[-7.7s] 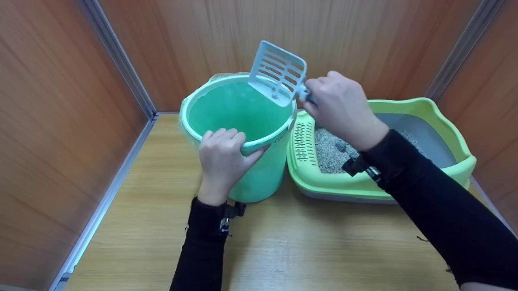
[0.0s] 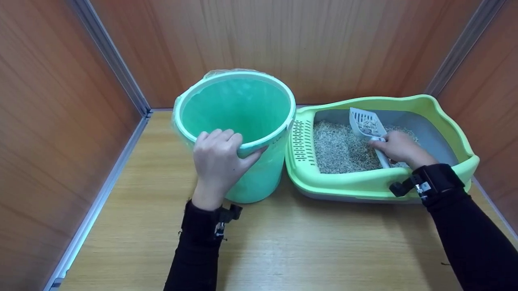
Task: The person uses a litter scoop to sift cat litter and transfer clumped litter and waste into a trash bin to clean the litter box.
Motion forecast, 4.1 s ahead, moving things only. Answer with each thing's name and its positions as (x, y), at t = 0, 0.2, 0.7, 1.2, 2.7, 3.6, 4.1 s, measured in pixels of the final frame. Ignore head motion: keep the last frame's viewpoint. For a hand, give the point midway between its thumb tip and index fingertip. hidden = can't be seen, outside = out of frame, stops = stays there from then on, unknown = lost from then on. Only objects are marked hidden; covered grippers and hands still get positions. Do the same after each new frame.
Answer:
light blue slotted litter scoop: hidden (371, 127) (372, 128) (372, 127) (364, 132) (370, 128) (367, 104)
gray litter clumps: hidden (369, 127) hidden hidden (358, 139) (357, 130) (355, 106)

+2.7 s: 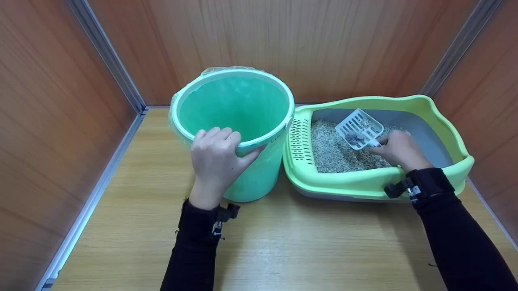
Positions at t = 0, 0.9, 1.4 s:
light blue slotted litter scoop: (362, 131) (367, 127) (365, 104)
gray litter clumps: (355, 138) (355, 129) (353, 105)
right hand: (368, 149) (368, 148) (370, 127)

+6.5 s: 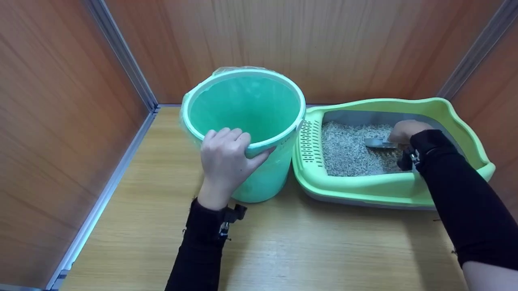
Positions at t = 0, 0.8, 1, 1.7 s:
light blue slotted litter scoop: (380, 143) (379, 138) (381, 136) (385, 129)
right hand: (394, 145) (382, 158) (387, 157) (393, 152)

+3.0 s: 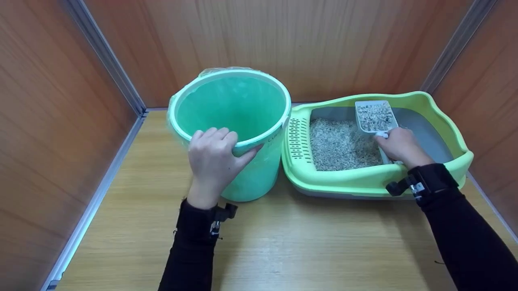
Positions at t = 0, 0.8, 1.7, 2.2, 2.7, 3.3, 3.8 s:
light blue slotted litter scoop: (377, 120) (379, 111) (374, 115) (375, 115) (374, 116) (371, 118) (363, 110)
right hand: (377, 142) (377, 137) (374, 132) (374, 133) (375, 135) (375, 137) (368, 124)

